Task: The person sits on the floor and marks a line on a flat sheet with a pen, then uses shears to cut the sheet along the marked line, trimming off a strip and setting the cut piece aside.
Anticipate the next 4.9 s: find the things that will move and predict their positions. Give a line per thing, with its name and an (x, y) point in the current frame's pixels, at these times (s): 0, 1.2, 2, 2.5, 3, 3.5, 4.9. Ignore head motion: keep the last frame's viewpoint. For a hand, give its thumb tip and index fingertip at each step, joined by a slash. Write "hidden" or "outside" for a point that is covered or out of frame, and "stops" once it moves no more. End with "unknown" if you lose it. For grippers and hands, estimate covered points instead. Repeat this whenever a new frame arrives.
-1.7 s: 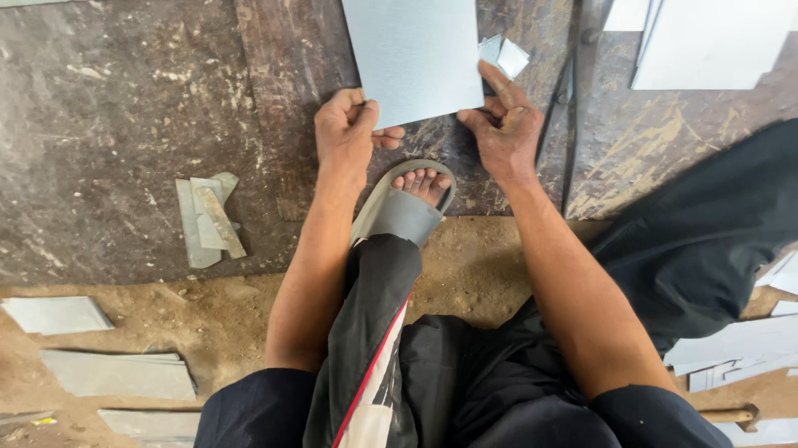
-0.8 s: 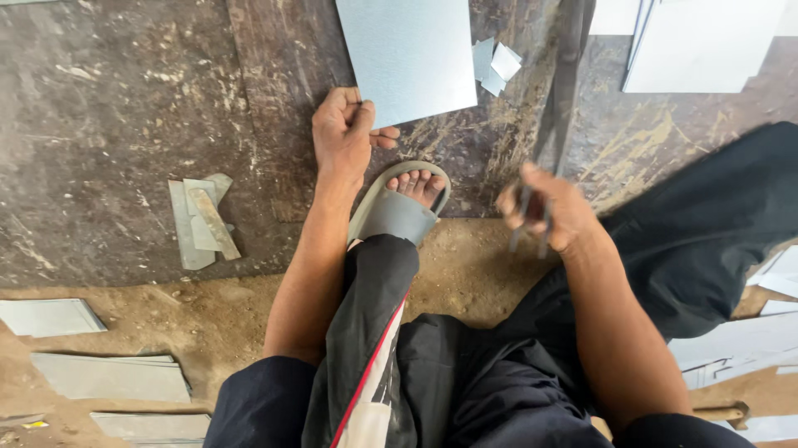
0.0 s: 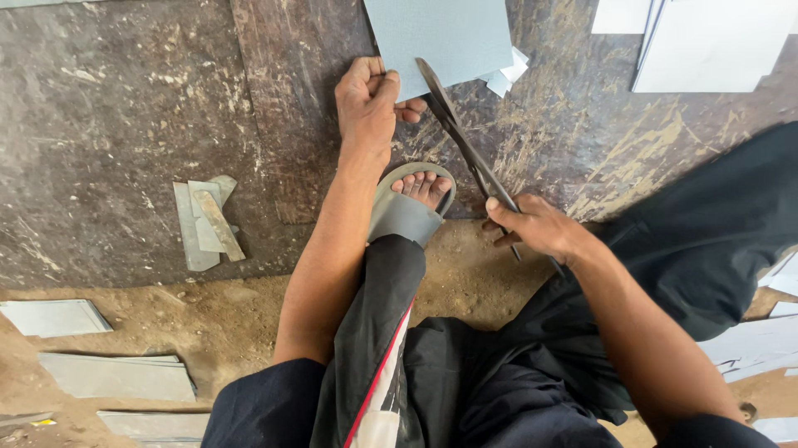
flat silver metal sheet: (439, 22) (442, 24) (434, 5) (454, 3) (453, 1) (453, 1) (454, 12)
long dark metal shears: (471, 156) (472, 143) (469, 142) (509, 157) (510, 156) (509, 140) (504, 132)
left hand: (393, 71)/(398, 70) (397, 70)/(402, 72) (396, 62)/(398, 58) (424, 60)/(417, 46) (427, 66)/(418, 49) (423, 67)/(417, 49) (422, 71)/(382, 17)
right hand: (491, 204)/(490, 223) (488, 179)/(501, 202) (485, 183)/(493, 180) (508, 221)/(495, 216) (496, 209)/(474, 215) (497, 191)/(482, 203) (491, 182)/(482, 202)

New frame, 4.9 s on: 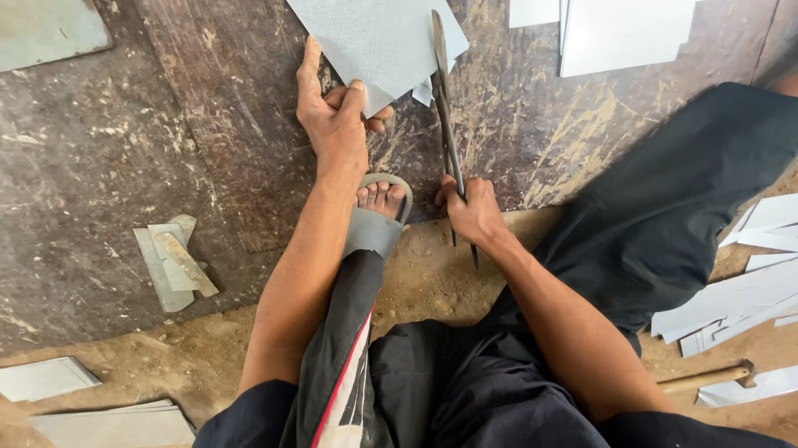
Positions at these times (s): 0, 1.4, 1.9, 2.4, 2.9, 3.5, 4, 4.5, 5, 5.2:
flat silver metal sheet: (377, 25) (295, 67) (294, 70) (301, 84) (300, 86) (297, 75) (308, 96) (316, 96) (311, 70) (309, 63)
long dark metal shears: (448, 131) (437, 153) (456, 152) (439, 147) (425, 148) (423, 150) (418, 154) (422, 156) (449, 167) (523, 122)
left hand: (356, 85)/(309, 39) (250, 81)/(248, 60) (246, 83)/(245, 60) (244, 91)/(245, 80) (242, 93)/(240, 73) (242, 90)/(233, 58) (256, 101)/(254, 74) (266, 104)/(270, 89) (266, 96)/(267, 88) (264, 94)/(265, 85)
right hand: (448, 181)/(444, 201) (478, 171)/(520, 176) (503, 176)/(554, 180) (477, 174)/(489, 176) (459, 165)/(496, 179) (460, 165)/(497, 176) (461, 175)/(501, 185) (454, 181)/(503, 186) (483, 193)/(496, 176) (524, 176)/(520, 192)

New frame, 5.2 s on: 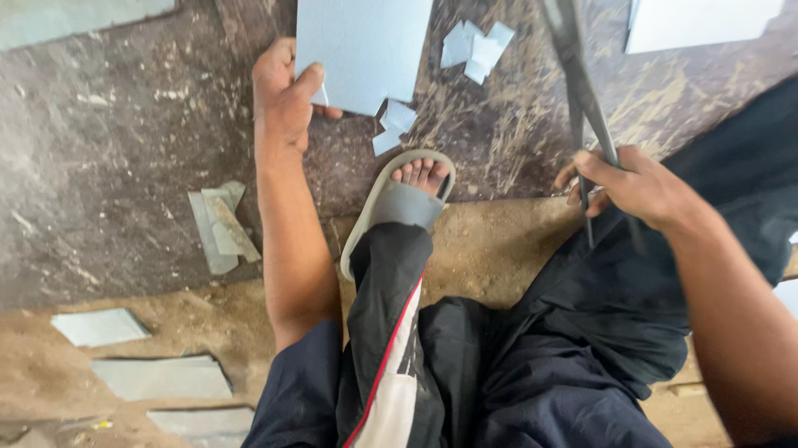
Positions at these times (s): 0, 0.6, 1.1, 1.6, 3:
flat silver metal sheet: (364, 31) (310, 9) (400, 2) (445, 17) (327, 49)
long dark metal shears: (583, 100) (616, 34) stops
left hand: (318, 62)/(319, 53) (272, 43)/(274, 36) (392, 68)/(390, 54) outside (398, 90)/(407, 67)
right hand: (576, 157)/(568, 176) (391, 155)/(387, 152) (450, 101)/(452, 80) (482, 126)/(476, 128) (478, 72)/(465, 65)

